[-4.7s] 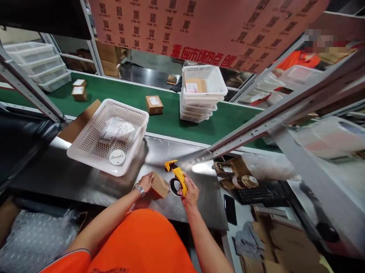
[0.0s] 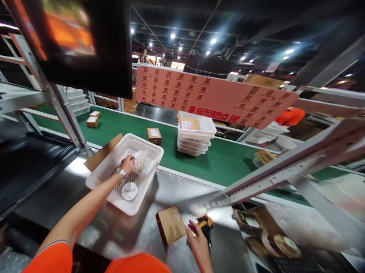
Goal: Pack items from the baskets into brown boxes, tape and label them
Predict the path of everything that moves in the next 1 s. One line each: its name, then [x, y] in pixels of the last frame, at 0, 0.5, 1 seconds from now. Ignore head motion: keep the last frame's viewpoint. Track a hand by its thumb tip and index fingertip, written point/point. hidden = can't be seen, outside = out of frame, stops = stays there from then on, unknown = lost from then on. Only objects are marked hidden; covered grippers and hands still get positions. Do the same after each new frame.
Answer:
clear bubble wrap pouch: [137, 159] [151, 201] [171, 219]
right hand: [186, 226]/[188, 222] [162, 202]/[156, 198] [179, 207]/[180, 212]

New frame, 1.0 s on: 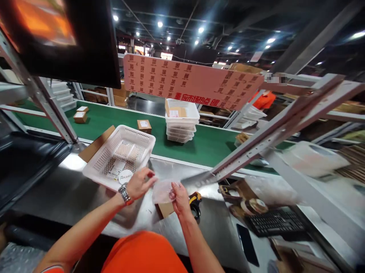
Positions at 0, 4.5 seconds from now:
clear bubble wrap pouch: [164, 191] [161, 212]
round white tin: [125, 177] [159, 211]
left hand: [156, 179]/[154, 177] [159, 216]/[157, 212]
right hand: [171, 181]/[173, 186] [166, 205]/[163, 206]

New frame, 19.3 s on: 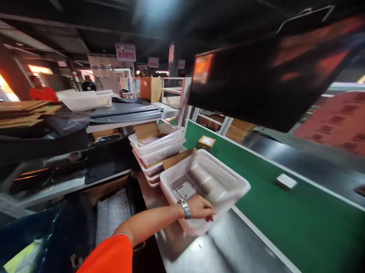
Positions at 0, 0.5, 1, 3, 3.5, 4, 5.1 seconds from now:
white shipping label: [186, 191] [194, 192] [247, 250] hidden hidden hidden outside
left hand: [218, 216]/[214, 221] [211, 202]/[204, 197] [233, 242]/[233, 229] unknown

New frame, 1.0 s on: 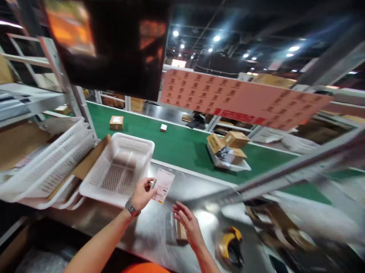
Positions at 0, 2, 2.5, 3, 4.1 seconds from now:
white shipping label: [163, 186] hidden outside outside [190, 227]

